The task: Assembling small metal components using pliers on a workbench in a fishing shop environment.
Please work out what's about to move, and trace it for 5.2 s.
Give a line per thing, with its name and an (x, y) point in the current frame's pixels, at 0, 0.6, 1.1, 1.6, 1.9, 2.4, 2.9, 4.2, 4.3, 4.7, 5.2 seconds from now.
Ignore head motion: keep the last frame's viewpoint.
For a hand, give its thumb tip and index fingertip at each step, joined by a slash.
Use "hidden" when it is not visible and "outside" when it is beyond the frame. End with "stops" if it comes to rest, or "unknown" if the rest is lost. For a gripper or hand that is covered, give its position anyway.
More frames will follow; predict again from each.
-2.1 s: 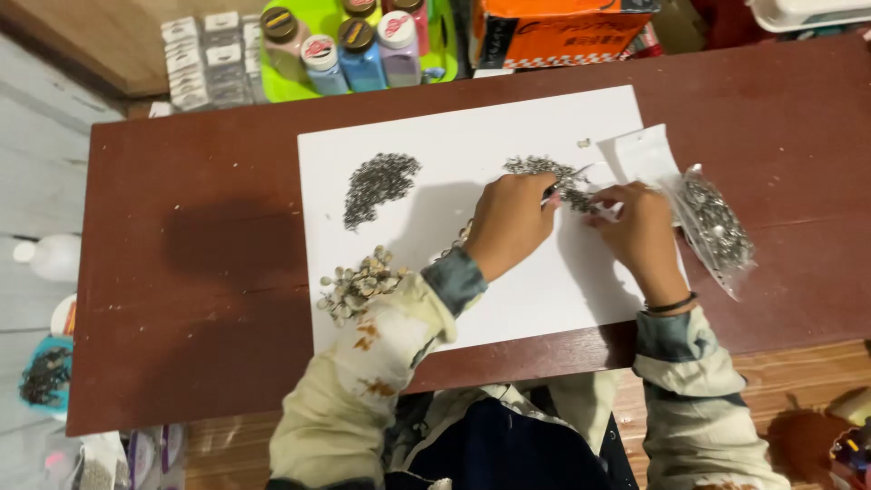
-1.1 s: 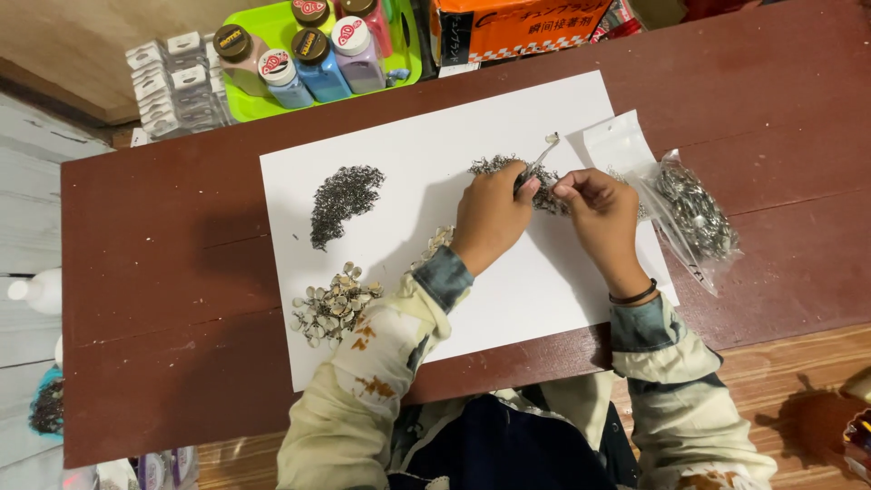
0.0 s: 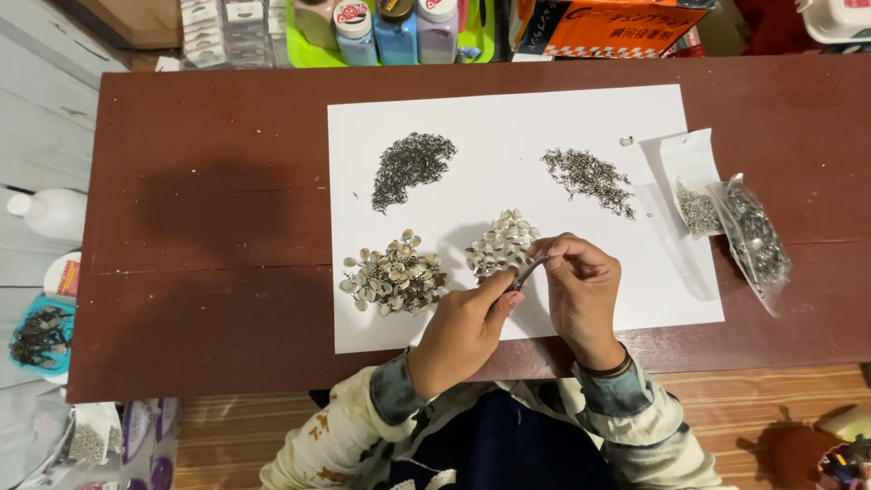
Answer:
black-handled pliers: (519, 280) (510, 283) (503, 283) (497, 283) (481, 273) (478, 272) (479, 273) (486, 278) (489, 280) (491, 287) (491, 289)
small metal fishing swivel: (546, 259) (532, 261) (523, 260) (517, 257) (499, 246) (496, 246) (498, 248) (506, 253) (509, 256) (513, 265) (515, 268)
left hand: (515, 295)/(523, 278) (502, 296)/(506, 302) (497, 290)/(502, 311) (492, 289)/(498, 312) (475, 283)/(482, 301) (471, 281)/(478, 300) (473, 283)/(480, 301) (481, 283)/(487, 305) (483, 287)/(486, 311) (485, 293)/(490, 315) (486, 296)/(492, 320)
right hand: (546, 254)/(548, 257) (529, 264)/(536, 264) (521, 268)/(526, 257) (517, 254)/(521, 244) (531, 274)/(542, 249) (529, 263)/(534, 250) (511, 269)/(509, 261) (524, 253)/(529, 258) (522, 259)/(528, 267) (522, 263)/(527, 277) (521, 264)/(528, 282)

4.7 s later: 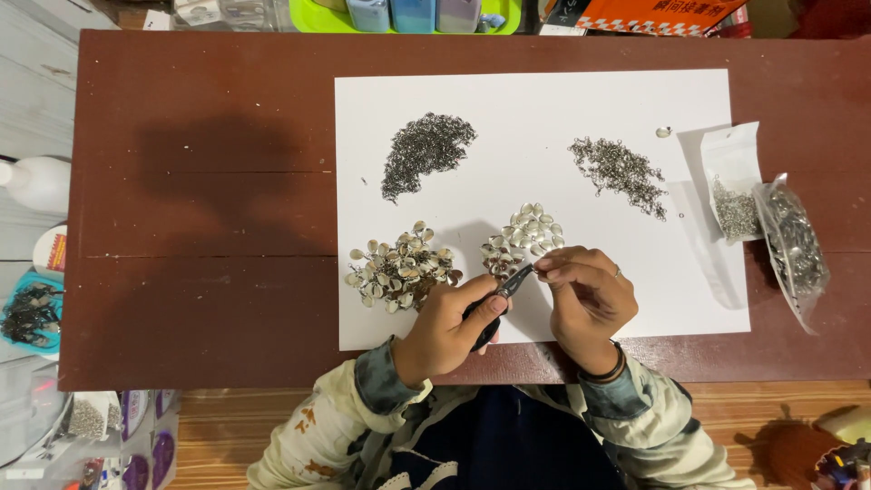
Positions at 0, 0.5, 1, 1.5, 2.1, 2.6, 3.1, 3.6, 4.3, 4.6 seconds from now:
black-handled pliers: (506, 289) (508, 292) (512, 299) (499, 287) (494, 283) (481, 287) (487, 282) (487, 285) (488, 284) (485, 291)
small metal fishing swivel: (532, 265) (535, 270) (539, 276) (530, 270) (529, 273) (513, 269) (521, 269) (520, 275) stops
silver oval spinner blade: (540, 271) (541, 276) (545, 279) (534, 266) (531, 268) (517, 267) (525, 266) (525, 271) stops
left hand: (500, 296)/(503, 318) (502, 300)/(506, 325) (507, 304)/(507, 330) (487, 296)/(496, 298) (471, 290)/(480, 276) (469, 295)/(468, 293) (462, 289)/(466, 281) (473, 299)/(468, 288) (473, 299)/(466, 289) (476, 303)/(470, 303)
right hand: (543, 264)/(547, 280) (541, 265)/(548, 285) (548, 268)/(555, 289) (529, 262)/(533, 257) (528, 262)/(535, 258) (513, 263)/(509, 262) (521, 266)/(515, 262) (516, 270)/(509, 269) (521, 272)/(514, 259) (521, 268)/(514, 268)

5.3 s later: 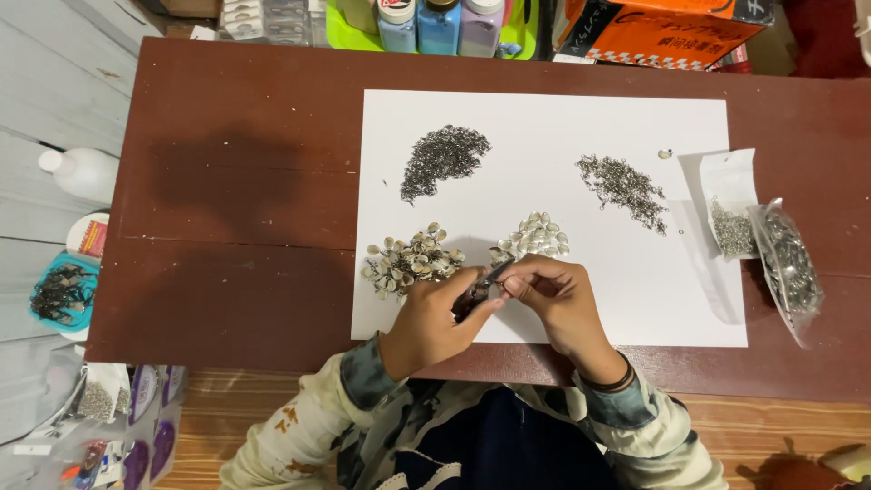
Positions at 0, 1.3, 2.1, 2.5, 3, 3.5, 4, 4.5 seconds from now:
black-handled pliers: (482, 286) (401, 238) (620, 181) (626, 178) (626, 164) (630, 167) (604, 218) (544, 264)
small metal fishing swivel: hidden hidden hidden hidden hidden (625, 189) (606, 216) (570, 243)
left hand: (497, 304)/(492, 281) (411, 248)/(396, 275) (606, 198)/(598, 192) (601, 193)/(598, 199) (617, 181)/(603, 191) (630, 183)/(610, 201) (604, 232)/(604, 236) (546, 284)/(546, 260)
right hand: (502, 281)/(497, 277) (505, 221)/(484, 217) (610, 204)/(622, 187) (613, 193)/(616, 194) (633, 188)/(634, 180) (623, 193)/(631, 179) (603, 216)/(605, 216) (575, 241)/(577, 243)

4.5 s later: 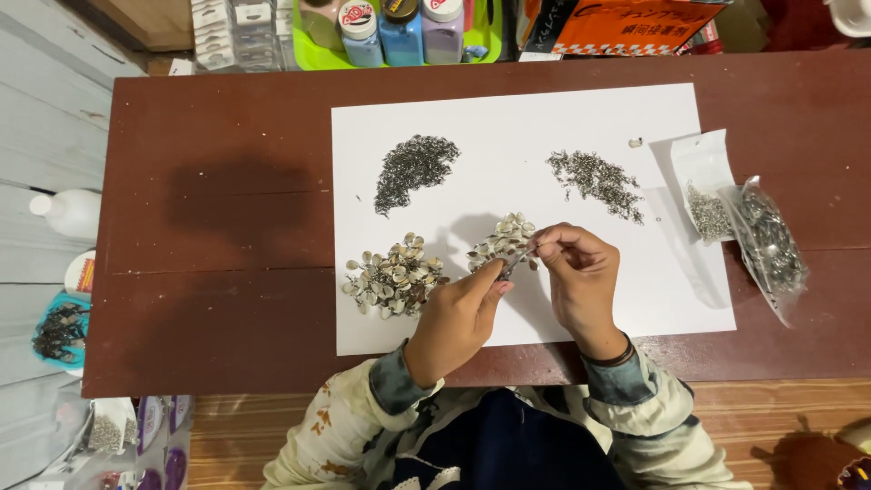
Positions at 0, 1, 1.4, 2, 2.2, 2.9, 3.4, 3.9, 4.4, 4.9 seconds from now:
left hand: (510, 287)/(510, 263) (504, 282)/(504, 282) (503, 278)/(506, 289) stops
right hand: (539, 241)/(543, 243) (528, 248)/(530, 246) (531, 250)/(535, 245) (530, 252)/(537, 251) stops

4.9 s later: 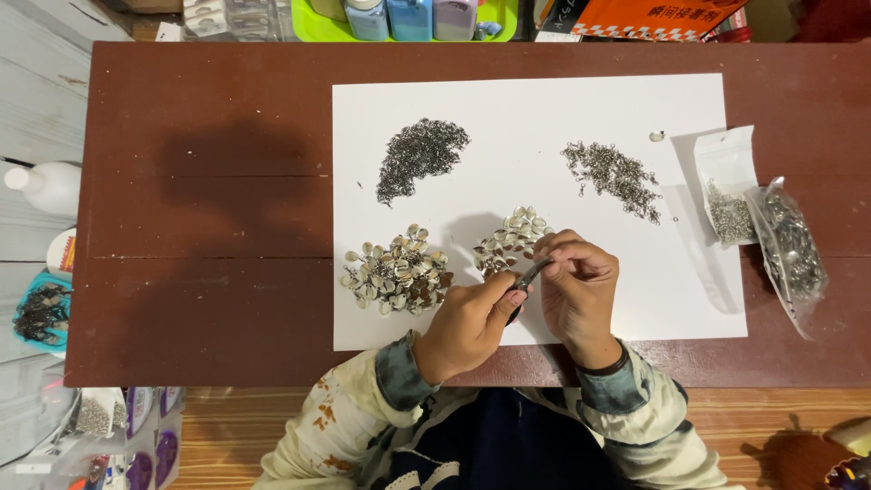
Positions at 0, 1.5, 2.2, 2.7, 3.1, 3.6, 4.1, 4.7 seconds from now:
black-handled pliers: (524, 280) (525, 280) (525, 279) (522, 281) (497, 263) (475, 264) stops
small metal fishing swivel: (550, 260) (549, 259) (549, 256) (544, 259) (518, 235) (498, 231) stops
left hand: (515, 290)/(521, 297) (515, 288)/(515, 304) (513, 288)/(515, 303) (512, 288)/(513, 304) (490, 276)/(503, 288) (471, 273)/(480, 288) stops
right hand: (543, 261)/(551, 257) (543, 259)/(555, 256) (543, 257)/(554, 255) (539, 260)/(550, 256) (525, 251)/(538, 229) (508, 265)/(506, 256) (498, 266)/(499, 256) (492, 271)/(493, 263)

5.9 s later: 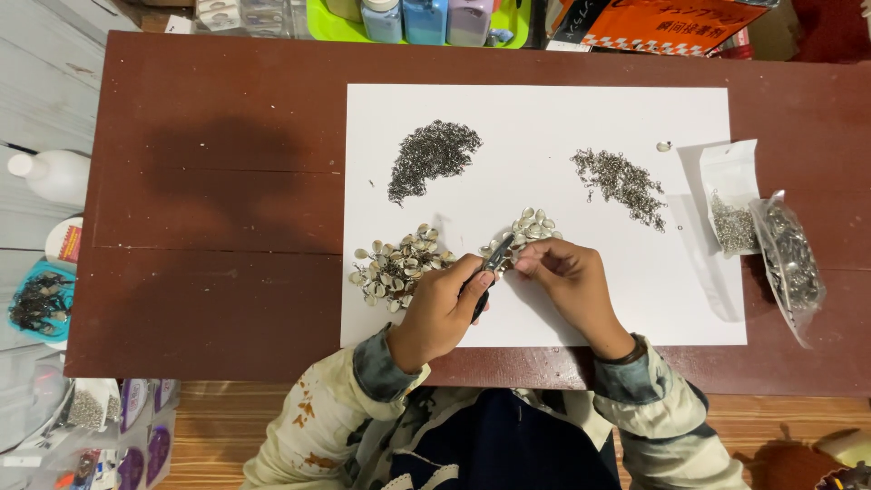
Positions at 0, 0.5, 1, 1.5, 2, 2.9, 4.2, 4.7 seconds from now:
black-handled pliers: (493, 261) (494, 265) (508, 280) (511, 287) (514, 291) (514, 296) (502, 275) (483, 280)
small metal fishing swivel: (514, 234) (519, 241) (535, 259) (537, 266) (542, 271) (543, 277) (535, 265) (517, 266)
silver oval spinner blade: (517, 259) (526, 259) (546, 265) (546, 271) (549, 278) (551, 285) (538, 261) (522, 262)
left hand: (482, 273)/(488, 290) (487, 275)/(490, 294) (500, 289)/(502, 309) (503, 295)/(505, 315) (508, 298)/(508, 319) (509, 303)/(502, 330) (479, 285)/(489, 271) (467, 298)/(466, 291)
right hand: (511, 262)/(516, 257) (528, 255)/(527, 251) (552, 258)/(550, 270) (554, 261)/(554, 276) (556, 264)/(555, 282) (559, 265)/(554, 288) (535, 257)/(538, 255) (517, 265)/(515, 261)

